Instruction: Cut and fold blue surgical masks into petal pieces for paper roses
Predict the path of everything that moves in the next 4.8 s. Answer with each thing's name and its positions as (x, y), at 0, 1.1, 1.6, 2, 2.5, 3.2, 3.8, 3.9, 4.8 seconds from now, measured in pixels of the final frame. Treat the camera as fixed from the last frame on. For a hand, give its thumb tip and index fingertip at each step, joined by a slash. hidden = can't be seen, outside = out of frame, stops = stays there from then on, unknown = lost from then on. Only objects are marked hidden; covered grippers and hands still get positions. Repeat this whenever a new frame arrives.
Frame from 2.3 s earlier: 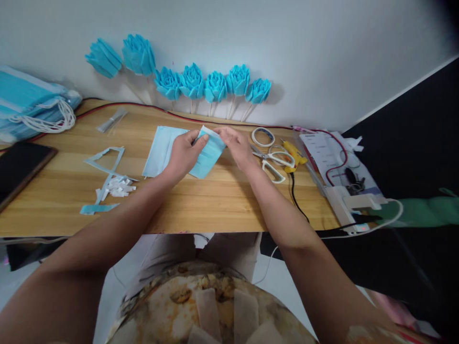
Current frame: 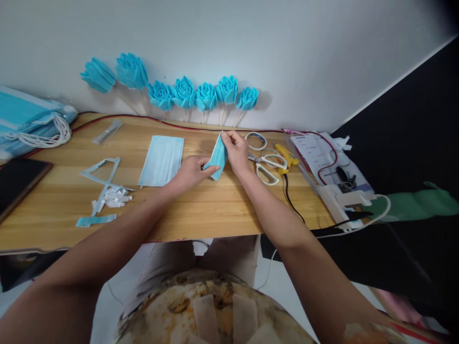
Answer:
folded blue mask piece: (217, 157) (218, 166) (220, 157) (211, 154) (206, 159) (193, 144) (202, 161) (204, 164) (211, 160)
left hand: (218, 167)/(210, 173) (228, 172)/(209, 182) (222, 166)/(211, 175) (197, 133)/(203, 140) (212, 148)/(207, 157) unknown
right hand: (222, 131)/(222, 142) (210, 141)/(214, 151) (222, 129)/(222, 141) (220, 129)/(219, 140) (212, 134)/(206, 133) (185, 168)/(203, 174) (203, 141)/(203, 146) (203, 140)/(207, 149) (213, 133)/(217, 147)

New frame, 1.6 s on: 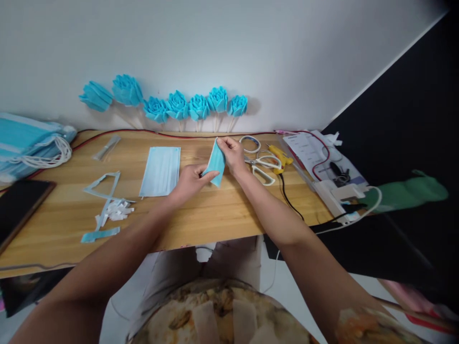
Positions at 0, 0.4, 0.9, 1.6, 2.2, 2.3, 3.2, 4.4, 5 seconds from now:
folded blue mask piece: (216, 162) (207, 161) (202, 166) (189, 153) (199, 168) (201, 171) (207, 166) (186, 157) (202, 176)
left hand: (218, 172)/(208, 181) (191, 142)/(198, 148) (207, 156)/(203, 164) unknown
right hand: (215, 137)/(217, 147) (213, 137)/(214, 147) (206, 143)/(201, 142) (183, 176)/(201, 180) (198, 150)/(199, 154) (198, 148)/(203, 156) (207, 141)/(212, 153) (189, 174)/(199, 178) (196, 159)/(201, 160)

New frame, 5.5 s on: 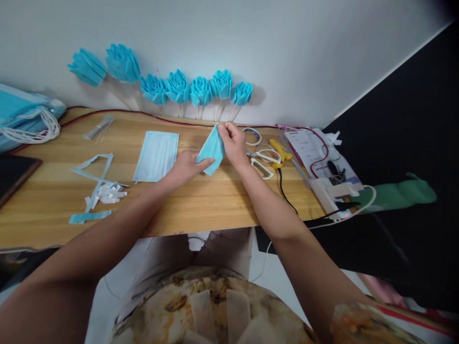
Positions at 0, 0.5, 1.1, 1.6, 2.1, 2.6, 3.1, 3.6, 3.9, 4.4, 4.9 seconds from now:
folded blue mask piece: (212, 150) (213, 157) (214, 150) (216, 149) (217, 153) (218, 157) (217, 154) (212, 154) (203, 159) (215, 152) (219, 153)
left hand: (213, 160)/(198, 168) (221, 172)/(209, 179) (212, 154)/(204, 171) (211, 157)/(202, 171) (219, 166)/(202, 176) stops
right hand: (219, 123)/(221, 138) (214, 130)/(216, 142) (222, 123)/(225, 138) (225, 123)/(226, 137) (220, 126)/(222, 139) (213, 129)/(219, 143) (217, 127)/(221, 141) (219, 125)/(221, 139) (206, 132)/(209, 143) (219, 124)/(220, 137) (221, 122)/(226, 138)

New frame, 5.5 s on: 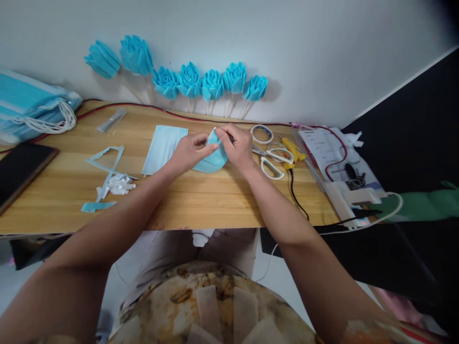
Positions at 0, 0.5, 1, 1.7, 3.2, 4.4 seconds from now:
folded blue mask piece: (212, 154) (223, 151) (212, 157) (198, 130) (211, 145) (205, 148)
left hand: (221, 145)/(215, 146) (225, 166)/(219, 169) (220, 150)/(212, 152) (192, 114)/(195, 124) (213, 131)/(212, 137) (211, 134)/(205, 144)
right hand: (216, 128)/(217, 139) (229, 119)/(231, 134) (210, 133)/(211, 142) (201, 149)/(208, 152) (219, 125)/(218, 134) (215, 129)/(210, 135)

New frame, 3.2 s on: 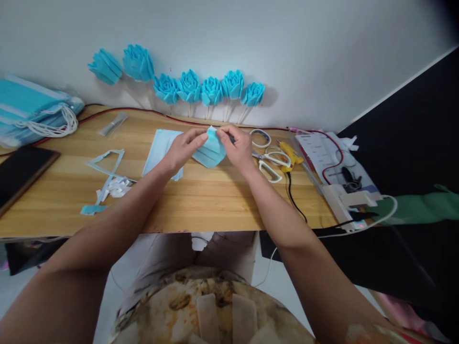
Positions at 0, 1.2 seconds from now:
left hand: (212, 135)/(211, 141) (210, 138)/(204, 148)

